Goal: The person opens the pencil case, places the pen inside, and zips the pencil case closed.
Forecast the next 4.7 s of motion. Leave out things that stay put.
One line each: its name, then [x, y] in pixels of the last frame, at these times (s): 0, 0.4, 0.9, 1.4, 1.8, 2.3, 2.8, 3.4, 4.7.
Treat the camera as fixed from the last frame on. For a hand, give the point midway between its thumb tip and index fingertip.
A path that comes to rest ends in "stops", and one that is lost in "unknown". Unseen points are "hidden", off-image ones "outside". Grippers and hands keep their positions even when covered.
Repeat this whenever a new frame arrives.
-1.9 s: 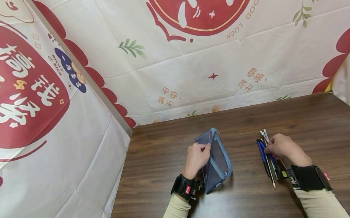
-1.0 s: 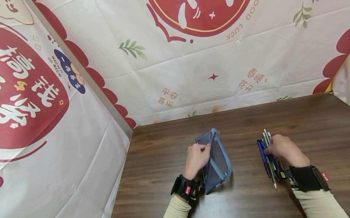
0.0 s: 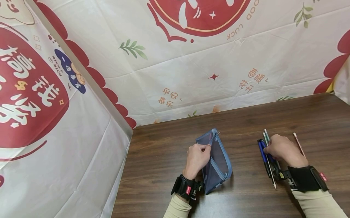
blue pen with black grip: [268, 156] [268, 155] [264, 149] [260, 146] [257, 145] [254, 144] [248, 143] [244, 143] [236, 143]
right hand: [274, 153] [273, 151] [268, 146] [264, 142] [261, 140] [258, 137] [254, 136] [250, 135] [242, 137]

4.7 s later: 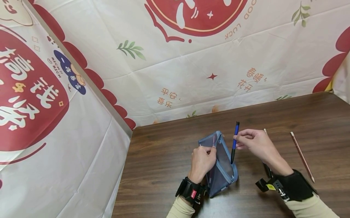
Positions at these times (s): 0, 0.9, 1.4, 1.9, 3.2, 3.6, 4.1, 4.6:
blue pen with black grip: [235, 143] [229, 148] [228, 150] [227, 153] [224, 155] stops
right hand: [240, 136] [235, 141] [233, 144] [231, 147] [229, 151] stops

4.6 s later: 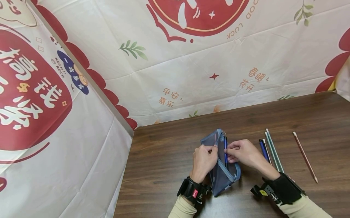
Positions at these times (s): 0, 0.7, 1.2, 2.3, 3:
right hand: [231, 151] [231, 150] [237, 145] [264, 141] [283, 141]

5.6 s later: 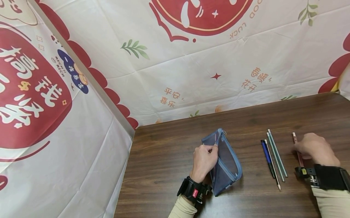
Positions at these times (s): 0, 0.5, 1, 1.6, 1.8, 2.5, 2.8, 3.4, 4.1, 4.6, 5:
pink pencil with white eraser: hidden hidden [287, 147] [281, 144] [278, 143] [273, 142] [268, 141] [261, 140] [254, 139] [247, 139] [243, 141]

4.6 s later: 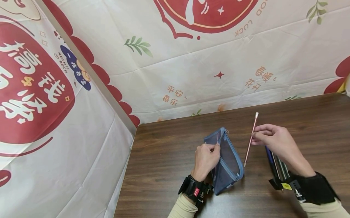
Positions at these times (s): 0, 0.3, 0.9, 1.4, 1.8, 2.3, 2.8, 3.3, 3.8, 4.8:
pink pencil with white eraser: [251, 139] [246, 141] [242, 143] [238, 146] [235, 148] [233, 149] [230, 151] [229, 151] [229, 152] hidden
right hand: [259, 132] [254, 134] [250, 136] [245, 140] [242, 142] [239, 144] [236, 147] [235, 148] [234, 150] [237, 148]

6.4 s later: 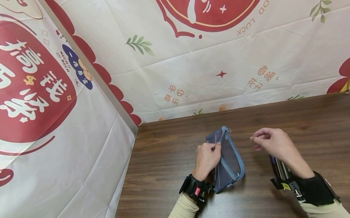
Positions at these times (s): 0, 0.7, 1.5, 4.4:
right hand: [258, 138] [271, 134] [280, 139] unknown

